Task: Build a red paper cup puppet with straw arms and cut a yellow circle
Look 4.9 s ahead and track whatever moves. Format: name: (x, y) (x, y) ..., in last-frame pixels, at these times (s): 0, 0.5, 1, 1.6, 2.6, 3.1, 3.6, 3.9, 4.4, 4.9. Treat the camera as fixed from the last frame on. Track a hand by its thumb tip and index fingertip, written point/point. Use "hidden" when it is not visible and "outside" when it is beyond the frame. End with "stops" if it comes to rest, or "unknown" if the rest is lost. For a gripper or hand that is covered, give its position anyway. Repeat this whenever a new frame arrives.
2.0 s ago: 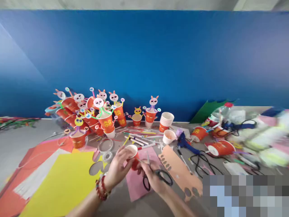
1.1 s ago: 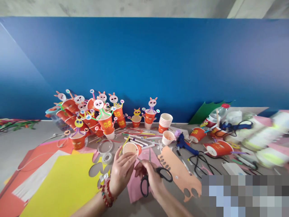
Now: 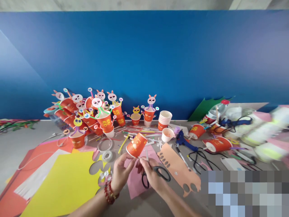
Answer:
red paper cup: (137, 145) (138, 146) (135, 145) (129, 153) (132, 156) (137, 153) (137, 154) (134, 156) (132, 154) (131, 156)
black-handled scissors: (153, 171) (152, 172) (154, 173) (152, 174) (154, 170) (156, 170) (155, 165) (153, 170) stops
left hand: (135, 158)/(134, 161) (135, 156)/(135, 160) (133, 155)/(135, 149) (130, 156)/(132, 151) (132, 158)/(133, 143) (136, 162)/(133, 143) (136, 160)/(131, 147) (135, 160)/(132, 142) (130, 155)/(128, 139) (132, 159)/(128, 141)

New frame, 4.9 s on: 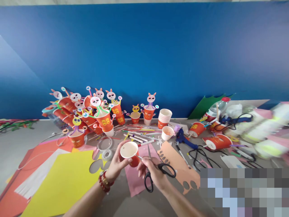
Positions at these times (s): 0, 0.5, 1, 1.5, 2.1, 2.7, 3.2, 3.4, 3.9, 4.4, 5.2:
red paper cup: (131, 154) (128, 161) (127, 161) (130, 161) (133, 156) (139, 154) (142, 154) (142, 154) (142, 152) (138, 151) (135, 150)
black-handled scissors: (154, 168) (152, 176) (151, 177) (154, 170) (153, 178) (154, 172) (156, 178) (156, 179) (156, 173) (155, 175) (154, 173)
left hand: (131, 158)/(128, 140) (130, 151)/(133, 146) (130, 151)/(132, 143) (131, 157)/(131, 143) (135, 164)/(134, 143) (137, 167)/(138, 153) (137, 166)/(141, 153) (138, 167)/(143, 153) (138, 169)/(143, 158) (133, 161)/(138, 155) (133, 162)/(130, 142)
right hand: (142, 157)/(138, 171) (140, 161)/(140, 168) (136, 167)/(145, 167) (139, 157)/(139, 169) (140, 163)/(144, 172) (138, 160)/(136, 173) (140, 163)/(144, 172) (141, 164)/(144, 172) (139, 161)/(140, 176) (138, 162)/(139, 176) (138, 161)/(137, 174)

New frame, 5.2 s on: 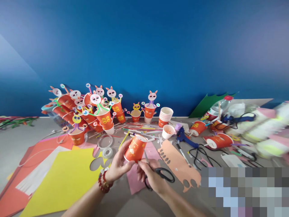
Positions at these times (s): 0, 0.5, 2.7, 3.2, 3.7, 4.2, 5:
red paper cup: (135, 149) (135, 150) (129, 153) (130, 148) (131, 149) (134, 151) (137, 166)
black-handled scissors: (154, 171) (154, 174) (148, 167) (148, 167) (149, 168) stops
left hand: (134, 160)/(131, 141) (130, 157)/(130, 141) (132, 164)/(123, 139) (134, 156)/(127, 137) (133, 152)/(133, 140) (127, 158)/(129, 137) (137, 171)/(140, 150)
right hand: (139, 159)/(138, 173) (138, 162)/(140, 175) (140, 156)/(138, 165) (140, 158)/(145, 168) (142, 163)/(152, 168) stops

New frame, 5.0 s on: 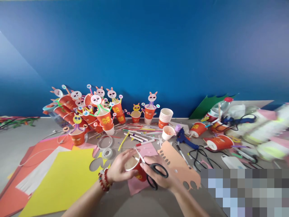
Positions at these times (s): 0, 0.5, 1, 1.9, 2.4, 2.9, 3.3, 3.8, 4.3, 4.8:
red paper cup: (136, 166) (132, 181) (126, 173) (130, 152) (126, 154) (130, 149) (133, 150) (129, 155) (137, 171) (138, 158)
black-handled scissors: (150, 168) (152, 171) (152, 172) (150, 166) (169, 158) (170, 166) (171, 171) (166, 176) (165, 179) (174, 176)
left hand: (137, 171)/(139, 151) (132, 165)/(140, 160) (128, 148)/(140, 164) (130, 149)/(135, 153) (117, 156)/(133, 152) (124, 146)/(134, 144) (126, 146)/(134, 146) (128, 147)/(137, 152) (137, 159)/(141, 167) (136, 172)/(138, 155)
right hand: (142, 163)/(152, 169) (143, 169)/(153, 173) (142, 168)/(149, 175) (141, 162)/(151, 169) (162, 151)/(160, 159) (166, 163)/(163, 156) (167, 169)/(165, 167) (168, 178)/(161, 166) (159, 183)/(152, 157) (137, 170)/(138, 152)

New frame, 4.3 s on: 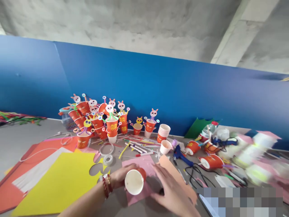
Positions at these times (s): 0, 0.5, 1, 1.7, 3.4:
red paper cup: (135, 180) (139, 166) (118, 146) (120, 146) (120, 149)
black-handled scissors: (163, 192) (171, 189) stops
left hand: (139, 163)/(142, 174) (139, 171)/(141, 159) (122, 149)/(118, 139) (122, 150)/(118, 139) (137, 139)/(137, 135)
right hand: (157, 192)/(151, 165) (138, 174)/(140, 158) (143, 171)/(141, 166) (145, 170)/(146, 178) (142, 177)/(142, 182)

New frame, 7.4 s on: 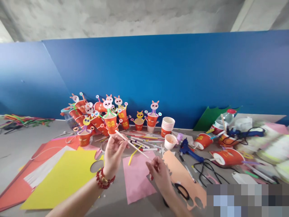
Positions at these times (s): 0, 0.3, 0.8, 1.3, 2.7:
pale pink straw: (134, 146) (131, 150) (128, 158) (142, 179) (136, 162)
left hand: (127, 141)/(124, 140) (123, 143)/(124, 142) (108, 143)/(109, 144) (141, 179)/(139, 182) (137, 163)/(139, 178)
right hand: (147, 161)/(153, 167) (147, 162)/(150, 167) (145, 167)/(152, 179) (145, 166)/(151, 181) (172, 133)/(170, 130)

